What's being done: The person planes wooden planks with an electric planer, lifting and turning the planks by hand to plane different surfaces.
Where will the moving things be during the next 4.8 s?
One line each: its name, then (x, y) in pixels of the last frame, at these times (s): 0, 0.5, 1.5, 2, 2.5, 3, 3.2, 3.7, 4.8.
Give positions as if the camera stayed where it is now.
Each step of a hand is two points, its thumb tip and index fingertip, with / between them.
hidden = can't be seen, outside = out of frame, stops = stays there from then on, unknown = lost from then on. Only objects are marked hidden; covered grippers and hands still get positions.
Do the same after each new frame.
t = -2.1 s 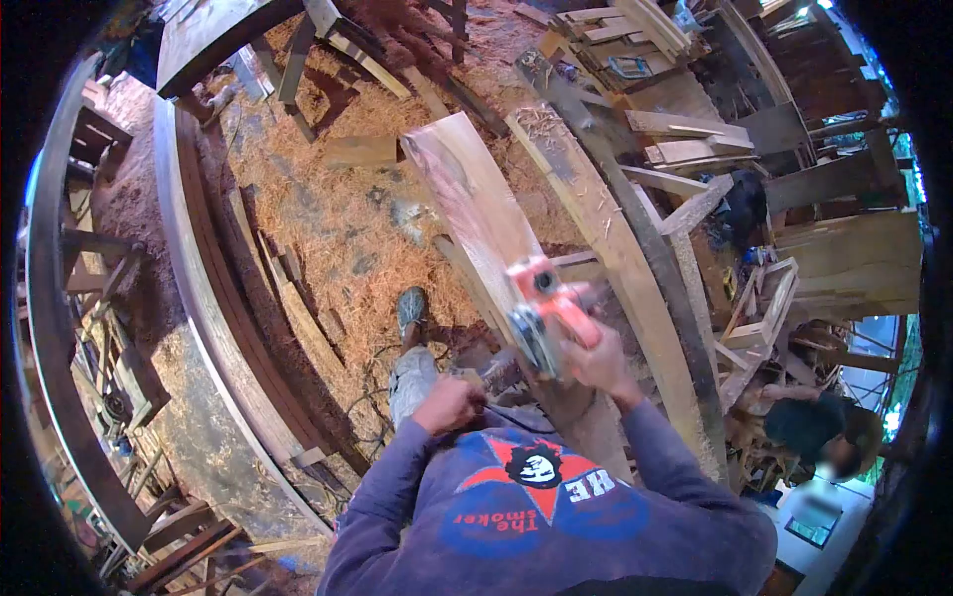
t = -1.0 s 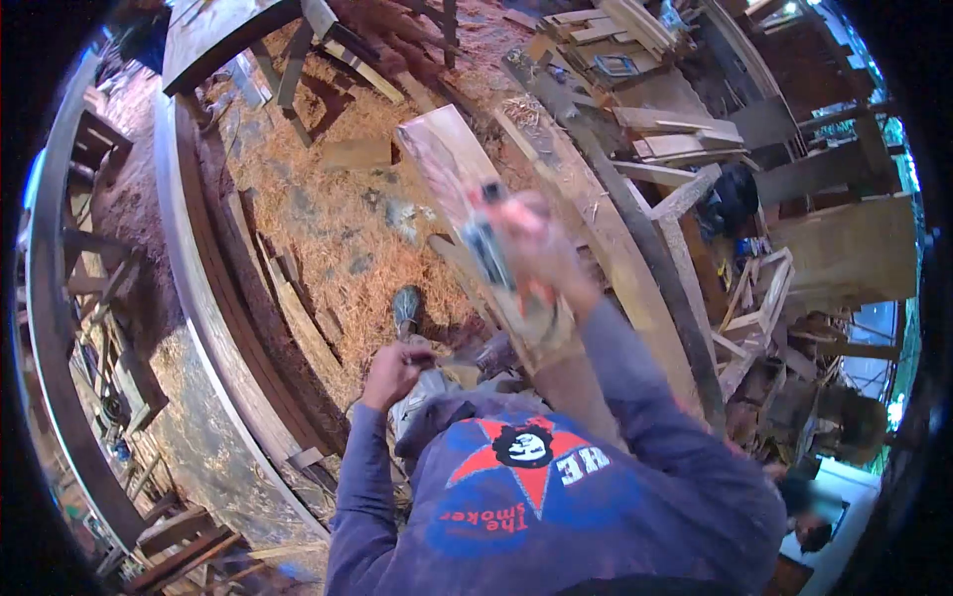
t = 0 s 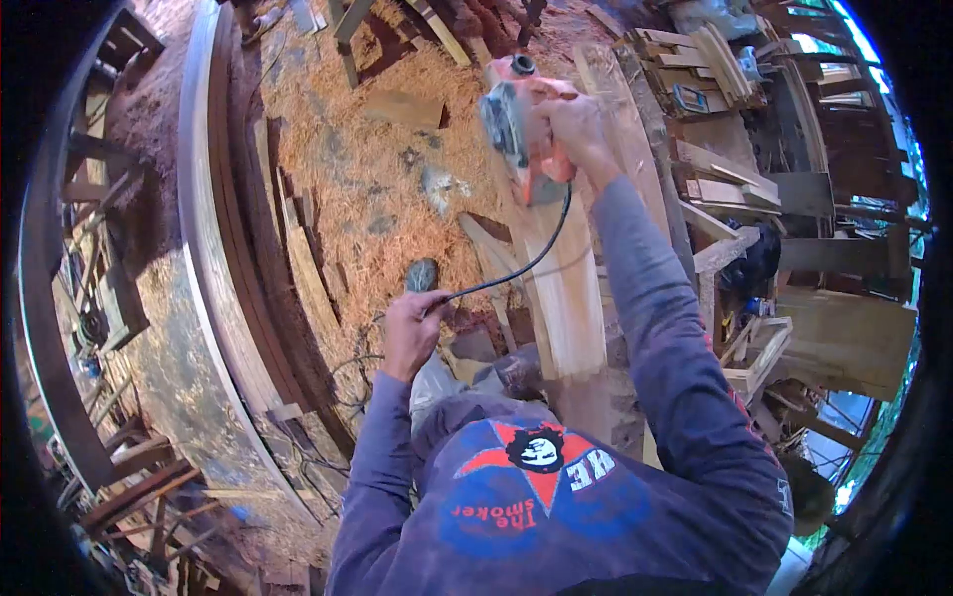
orange electric planer: (527, 131) (574, 339) (622, 203) (622, 455) (602, 332) (547, 111) (537, 94) (578, 318) (594, 275)
black power cord: (521, 271) (507, 420) (480, 314) (501, 360) (521, 403) (500, 259) (485, 247) (502, 412) (507, 398)
left hand: (447, 307)/(446, 295) (464, 393)/(470, 384) (449, 328)/(449, 318) (484, 399)/(489, 397) (478, 377)/(477, 369) (413, 304)/(412, 295) (430, 292)/(427, 285) (452, 367)/(463, 362) (462, 360)/(474, 355)
right hand: (540, 104)/(540, 102) (580, 359)/(582, 342) (633, 164)/(612, 161) (624, 456)/(621, 446) (606, 356)/(609, 345) (546, 79)/(552, 88) (542, 57)/(555, 64) (580, 343)/(584, 331) (599, 303)/(606, 284)

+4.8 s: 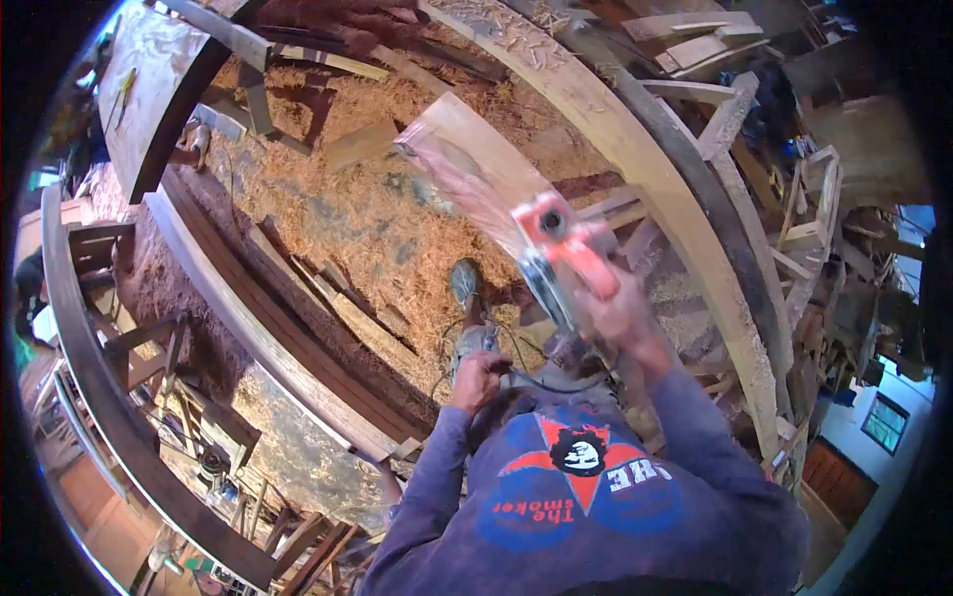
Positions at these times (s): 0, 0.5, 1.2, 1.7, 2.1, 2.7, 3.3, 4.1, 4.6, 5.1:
orange electric planer: (563, 259) (447, 109) (566, 210) (432, 96) (612, 300) (441, 145) (577, 287) (395, 157) (573, 312) (444, 186)
black power cord: (554, 389) (498, 238) (559, 357) (496, 226) (576, 386) (537, 271) (557, 385) (495, 264) (556, 397) (538, 280)
left hand: (498, 372)/(508, 362) (443, 308)/(442, 299) (516, 367)/(527, 352) (461, 311)/(458, 304) (524, 384)/(530, 372) (467, 342)/(464, 333) (507, 384)/(506, 373) (452, 351)/(448, 343) (504, 391)/(505, 381) (464, 371)/(461, 364)
right hand: (577, 288)/(582, 260) (439, 88)/(439, 84) (586, 235)/(589, 210) (407, 63)/(426, 59) (627, 330)/(631, 304) (435, 130)/(456, 128) (584, 319)/(587, 284) (370, 136)/(398, 123) (582, 335)/(587, 308) (431, 179)/(450, 168)

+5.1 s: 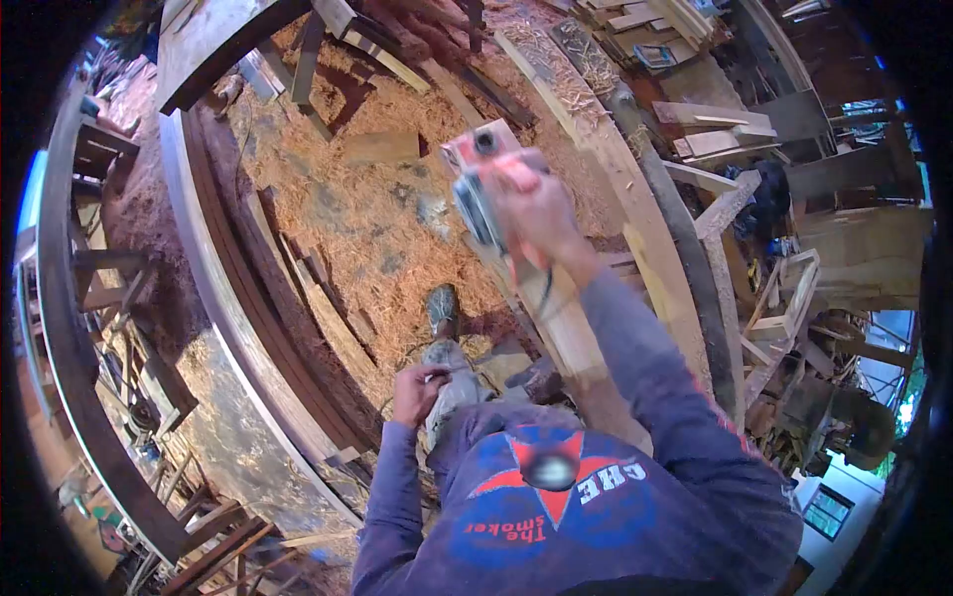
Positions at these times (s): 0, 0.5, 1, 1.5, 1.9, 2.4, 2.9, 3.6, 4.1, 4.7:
orange electric planer: (496, 194) (568, 265) (604, 295) (501, 124) (618, 317) (585, 546) (411, 529) (255, 410) (262, 333) (302, 189)
long partly planed wooden plank: (569, 331) (569, 331) (569, 331) (569, 331) (569, 331) (596, 367) (606, 407) (598, 423) (590, 398) (607, 333)
black power cord: (536, 308) (547, 362) (556, 412) (517, 259) (516, 357) (506, 525) (362, 469) (230, 335) (259, 227) (315, 88)
left hand: (446, 379)/(444, 372) (467, 382)/(471, 373) (508, 402)/(520, 392) (469, 330)/(465, 320) (444, 257)/(442, 249) (509, 131)/(508, 139) (550, 174)/(548, 165) (498, 218)/(523, 212) (487, 152)/(524, 170) (510, 98)/(528, 125)
right hand: (491, 183)/(502, 181) (564, 262)/(567, 251) (615, 317)/(620, 296) (506, 94)/(511, 95) (628, 345)/(633, 330) (581, 573)/(593, 566) (390, 528)/(412, 539) (252, 413)/(256, 419) (263, 325)/(264, 332) (301, 177)/(297, 186)

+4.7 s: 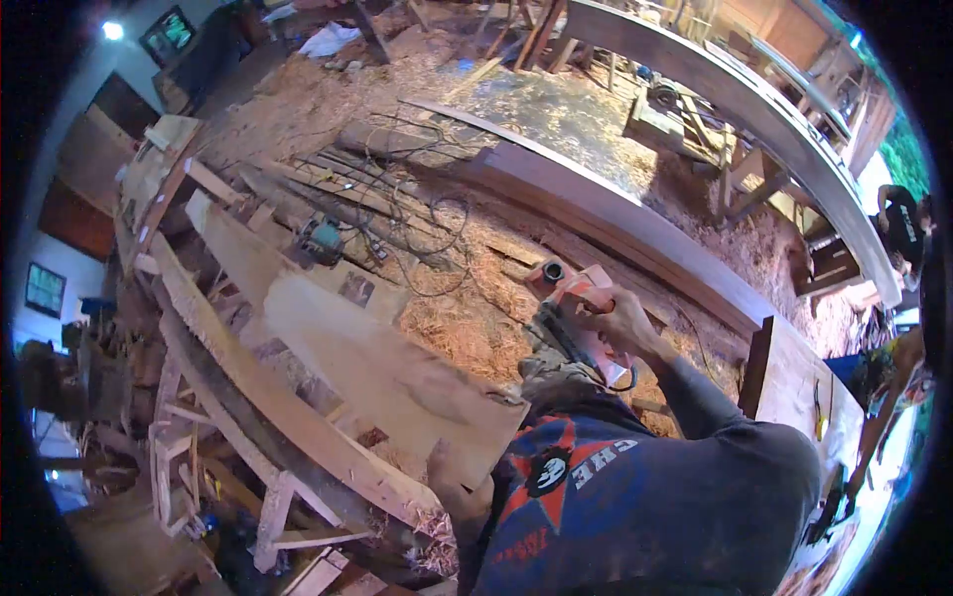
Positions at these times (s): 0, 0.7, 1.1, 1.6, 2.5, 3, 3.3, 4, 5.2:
orange electric planer: (581, 316) (600, 303) (624, 308) (631, 314) (599, 308) (603, 362) (560, 399) (447, 416) (485, 431)
long partly planed wooden plank: (331, 335) (294, 294) (275, 268) (268, 265) (328, 314) (358, 332) stops
black power cord: (622, 387) (647, 375) hidden hidden hidden hidden hidden hidden hidden
left hand: (484, 463)/(459, 449) (301, 443)/(309, 375) (243, 441)/(244, 359) (244, 462)/(238, 399) (413, 420)/(429, 396) (463, 408)/(479, 397) (449, 441)/(452, 440) (422, 414)/(410, 399) (464, 429)/(442, 408)
right hand: (585, 322)/(586, 317) (608, 302)/(609, 300) (628, 298)/(624, 296) (629, 303)/(622, 299) (608, 308)/(604, 306) (609, 382)/(612, 372) (568, 418)/(565, 397) (451, 443)/(458, 419) (493, 463)/(493, 429)

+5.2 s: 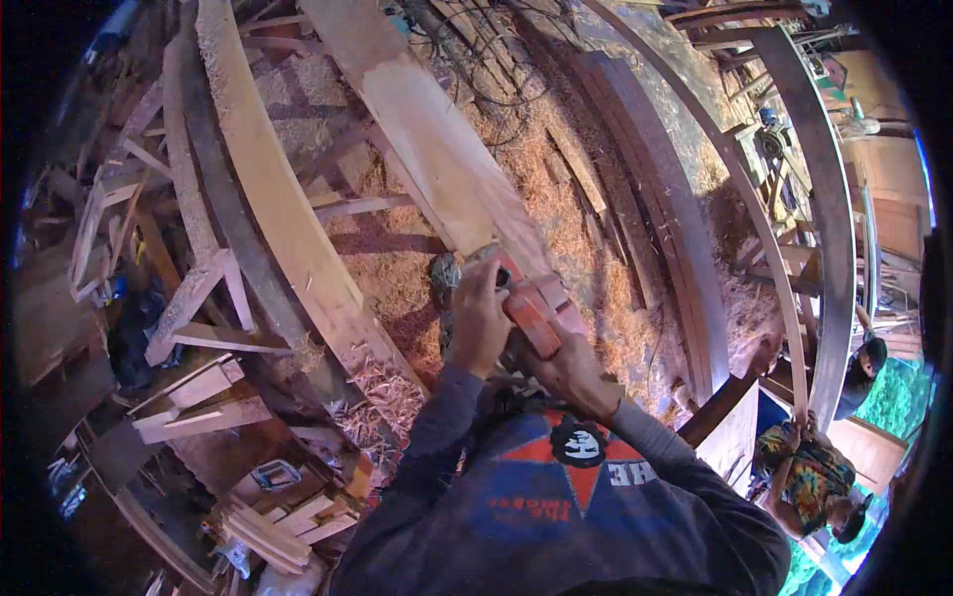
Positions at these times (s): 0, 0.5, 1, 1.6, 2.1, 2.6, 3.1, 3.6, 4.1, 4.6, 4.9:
orange electric planer: (530, 310) (413, 144) (524, 302) (404, 135) (529, 294) (422, 140) (536, 287) (422, 132) (534, 291) (440, 120) (569, 272)
left hand: (504, 294)/(498, 258) (385, 110)/(378, 92) (498, 282)/(490, 250) (367, 94)/(363, 76) (501, 283)/(496, 253) (390, 93)/(380, 80) (500, 266)/(492, 238) (398, 82)/(388, 67) (511, 278)/(503, 242) (403, 97)/(397, 80) (549, 249)/(547, 219)
right hand: (521, 351)/(534, 312) (399, 119)/(401, 105) (524, 332)/(523, 290) (381, 115)/(383, 110) (547, 300)/(533, 287) (400, 119)/(410, 105) (538, 323)/(537, 283) (399, 117)/(404, 102) (540, 347)/(544, 316) (438, 109)/(442, 105) (571, 295)/(570, 274)

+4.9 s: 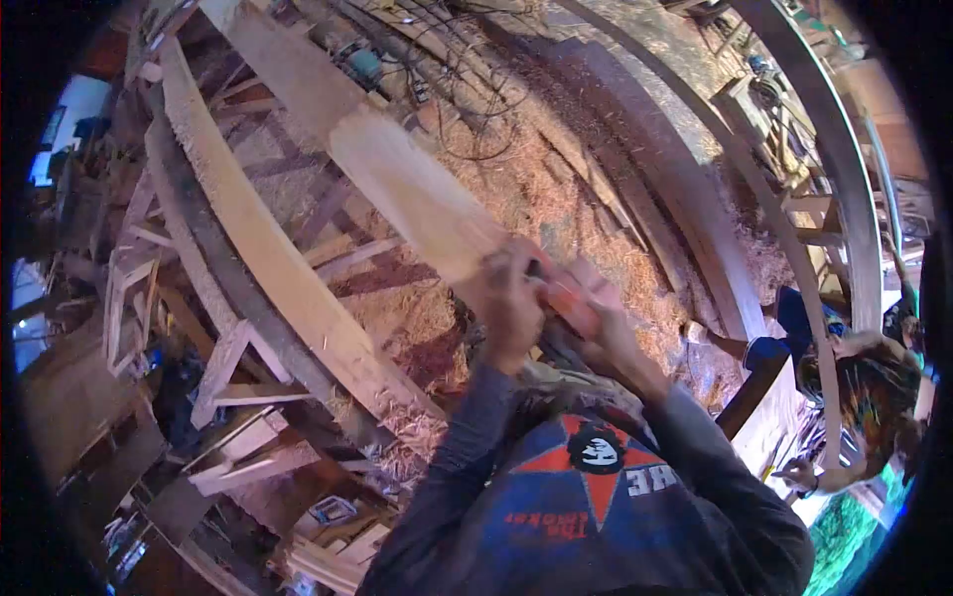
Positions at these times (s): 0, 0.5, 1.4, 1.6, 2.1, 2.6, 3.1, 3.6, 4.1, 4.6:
orange electric planer: (560, 301) (493, 218) (550, 312) (496, 250) (420, 171) (557, 287) (383, 126) (535, 282) (435, 204) (430, 201)
left hand: (537, 280)/(528, 251) (463, 188)/(462, 166) (524, 291)/(514, 262) (466, 221)/(452, 191) (384, 137)/(373, 120) (525, 274)/(509, 243) (346, 98)/(332, 84) (510, 274)/(496, 243) (406, 185)/(386, 161) (385, 171)/(369, 154)
right hand: (565, 325)/(563, 302) (459, 225)/(458, 194) (548, 356)/(553, 319) (489, 276)/(491, 240) (403, 164)/(409, 152) (569, 321)/(559, 292) (355, 103)/(357, 97) (532, 308)/(526, 271) (410, 200)/(411, 181) (409, 195)/(401, 181)

